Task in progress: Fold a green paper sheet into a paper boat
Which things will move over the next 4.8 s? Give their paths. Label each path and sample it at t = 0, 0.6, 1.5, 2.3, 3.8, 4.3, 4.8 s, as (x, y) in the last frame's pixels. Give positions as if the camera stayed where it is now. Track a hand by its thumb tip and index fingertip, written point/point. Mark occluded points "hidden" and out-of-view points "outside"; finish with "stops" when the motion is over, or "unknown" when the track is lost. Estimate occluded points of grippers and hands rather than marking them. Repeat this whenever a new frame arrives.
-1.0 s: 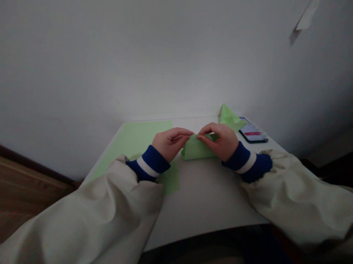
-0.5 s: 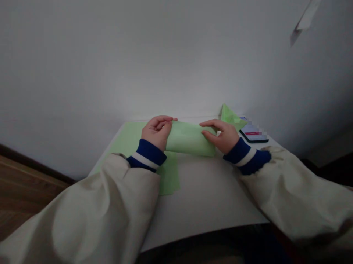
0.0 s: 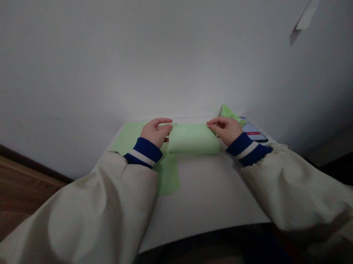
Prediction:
small green paper sheet: (194, 139) (191, 139) (200, 129) (197, 132) (202, 129) stops
left hand: (174, 126)/(172, 124) (182, 123)/(183, 123) (187, 134)/(185, 134) (189, 132)/(187, 125) (180, 133)/(178, 128) (178, 129)/(175, 129) (177, 128)/(175, 128)
right hand: (208, 126)/(207, 125) (199, 127)/(197, 126) (209, 114)/(209, 116) (206, 118)/(204, 121) (211, 117)/(209, 119) (213, 115)/(212, 116) (211, 117)/(211, 117)

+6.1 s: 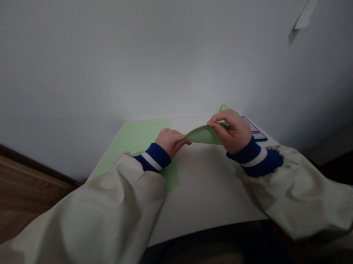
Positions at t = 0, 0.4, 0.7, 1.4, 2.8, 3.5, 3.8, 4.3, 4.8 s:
small green paper sheet: (205, 135) (210, 129) (208, 131) (204, 137) (203, 110) (200, 112) (194, 113) (199, 113) (202, 113)
left hand: (189, 141)/(190, 145) (184, 136)/(186, 139) (184, 134)/(180, 134) (187, 137)/(189, 136) (181, 129)/(174, 124) (180, 134)/(176, 134) (180, 134)/(178, 137) (181, 135)/(176, 138) (181, 132)/(171, 129)
right hand: (211, 123)/(209, 126) (221, 115)/(220, 116) (218, 118)/(218, 119) (209, 127)/(208, 129) (209, 126)/(209, 124) stops

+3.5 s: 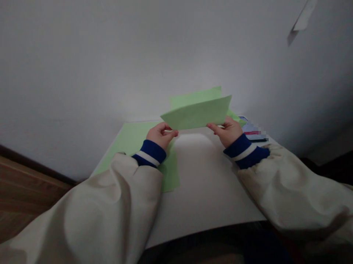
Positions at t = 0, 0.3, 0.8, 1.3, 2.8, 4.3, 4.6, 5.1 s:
small green paper sheet: (197, 111) (192, 112) (197, 112) (200, 112) (195, 141) (189, 141) (188, 138) (188, 138)
left hand: (178, 132)/(175, 133) (179, 132)/(177, 135) (180, 134)/(174, 136) (179, 131)/(170, 128) (180, 132)/(182, 122) (168, 137)/(178, 133) (172, 139)/(184, 137) (173, 139)/(179, 127)
right hand: (207, 125)/(207, 123) (205, 126)/(205, 124) (207, 125)/(206, 124) (207, 126)/(207, 125) (205, 128)/(204, 119) (200, 141)/(198, 134) (196, 150)/(186, 149) (199, 148)/(187, 148)

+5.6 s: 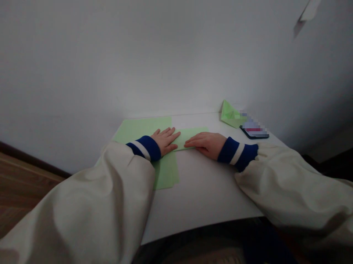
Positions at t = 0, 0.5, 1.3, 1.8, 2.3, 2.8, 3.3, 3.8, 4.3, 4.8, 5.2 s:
small green paper sheet: (186, 138) (186, 138) (186, 140) (186, 141) (188, 137) (191, 134) (188, 133) (186, 133) (185, 131) (186, 124) (186, 130)
left hand: (177, 145)/(179, 133) (179, 148)/(179, 133) (174, 151)/(178, 135) (170, 147)/(176, 136) (171, 136)/(173, 123) (178, 131)/(177, 116) (174, 129)/(174, 127) (183, 136)/(184, 118) (183, 133)/(182, 125) (173, 131)/(180, 132) (175, 131)/(183, 123)
right hand: (196, 147)/(184, 147) (194, 150)/(180, 149) (208, 148)/(203, 152) (210, 143)/(213, 145) (201, 143)/(200, 134) (203, 141)/(198, 131) (203, 142)/(196, 134) (194, 154)/(187, 133) (195, 151)/(185, 132) (197, 144)/(193, 115) (200, 139)/(191, 136)

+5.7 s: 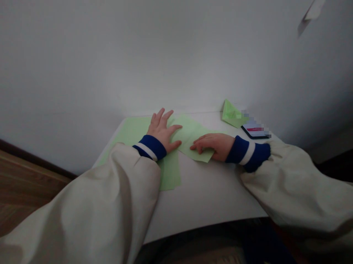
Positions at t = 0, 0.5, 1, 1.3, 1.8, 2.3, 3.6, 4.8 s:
left hand: (180, 143)/(181, 127) (184, 155)/(186, 139) (185, 155)/(188, 145) (187, 153)/(191, 144) (191, 151)/(190, 142) (195, 157)/(191, 139) (194, 153)/(193, 139) (199, 151)/(193, 136)
right hand: (208, 154)/(201, 156) (207, 156)/(203, 154) (203, 141)/(209, 143) (203, 137)/(210, 139) (203, 138)/(206, 136) (201, 136)/(202, 135) (200, 133)/(203, 132) (199, 133)/(202, 132)

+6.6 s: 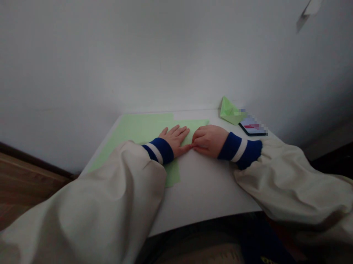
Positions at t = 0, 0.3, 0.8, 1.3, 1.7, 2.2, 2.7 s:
right hand: (195, 148)/(195, 148) (196, 145)/(199, 146) (199, 139)/(205, 142) (204, 133)/(210, 135) (208, 129)/(213, 131) (209, 130)/(213, 133) (194, 149)/(193, 150)

